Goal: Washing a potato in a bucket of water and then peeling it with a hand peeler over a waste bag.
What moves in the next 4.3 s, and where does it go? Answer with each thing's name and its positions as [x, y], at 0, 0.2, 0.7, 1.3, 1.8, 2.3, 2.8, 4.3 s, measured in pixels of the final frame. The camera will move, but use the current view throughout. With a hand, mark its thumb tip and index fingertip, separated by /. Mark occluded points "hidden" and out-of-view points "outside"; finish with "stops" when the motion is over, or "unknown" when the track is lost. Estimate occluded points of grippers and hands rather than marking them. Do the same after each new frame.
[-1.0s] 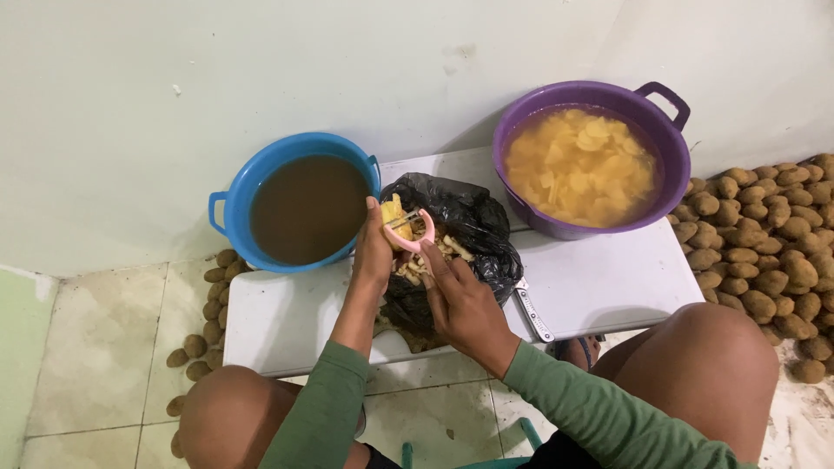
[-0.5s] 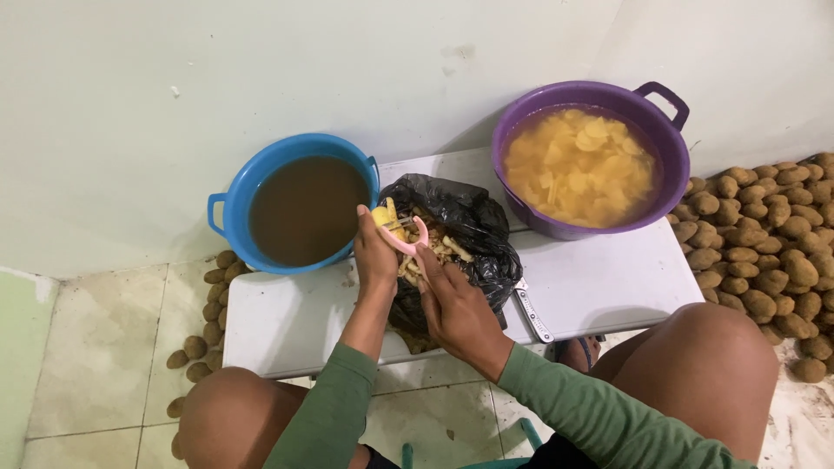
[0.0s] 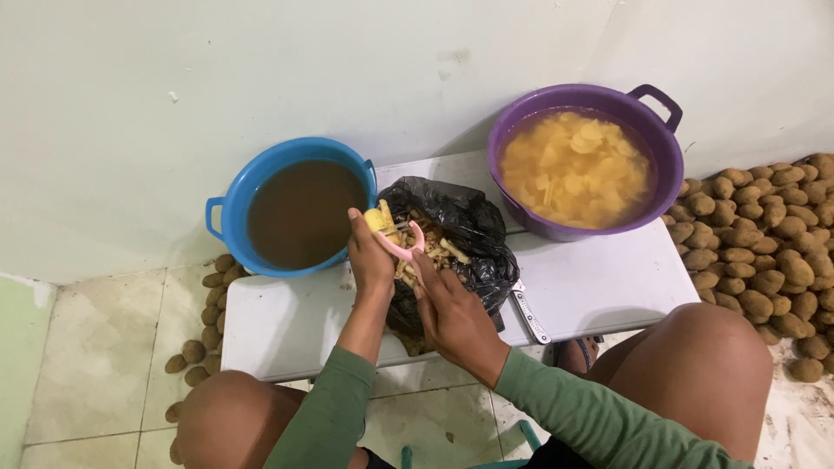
yellow potato: [379, 221] [376, 221] [344, 217] [381, 224] [400, 229] [386, 221] [363, 218] [396, 225]
pink hand peeler: [407, 250] [405, 256] [409, 259] [433, 222] [418, 232] [409, 239] stops
left hand: [350, 211]/[384, 223] [344, 209]/[380, 219] [310, 203]/[353, 215] [348, 206]/[388, 209] [374, 212]/[383, 202] [348, 206]/[394, 211] [326, 202]/[371, 206] [363, 208]/[405, 213]
right hand: [422, 294]/[415, 253] [422, 297]/[415, 256] [427, 297]/[417, 260] [456, 252]/[445, 227] [439, 268]/[426, 232] [430, 277]/[416, 240] [433, 282]/[419, 248] [427, 281]/[418, 241]

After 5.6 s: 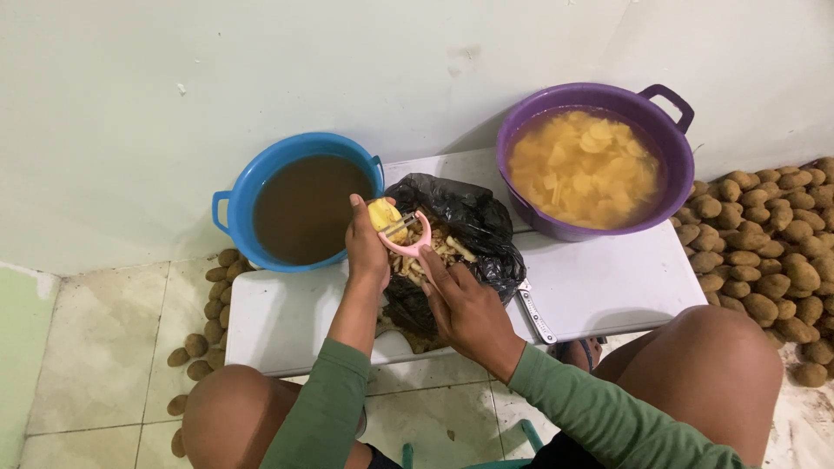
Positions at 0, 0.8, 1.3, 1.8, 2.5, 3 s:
yellow potato: [386, 219] [377, 218] [367, 212] [377, 207] [386, 224] [390, 220]
pink hand peeler: [413, 246] [411, 255] [436, 238] [438, 232] [451, 225] [455, 217]
left hand: [353, 200]/[396, 203] [337, 196]/[381, 202] [333, 185]/[378, 187] [370, 200]/[377, 183] [375, 202]/[391, 200] [401, 236]/[398, 206]
right hand: [431, 288]/[422, 248] [426, 297]/[417, 260] [460, 272]/[449, 234] [463, 269]/[450, 241] [471, 248]/[465, 223] [473, 240]/[470, 214]

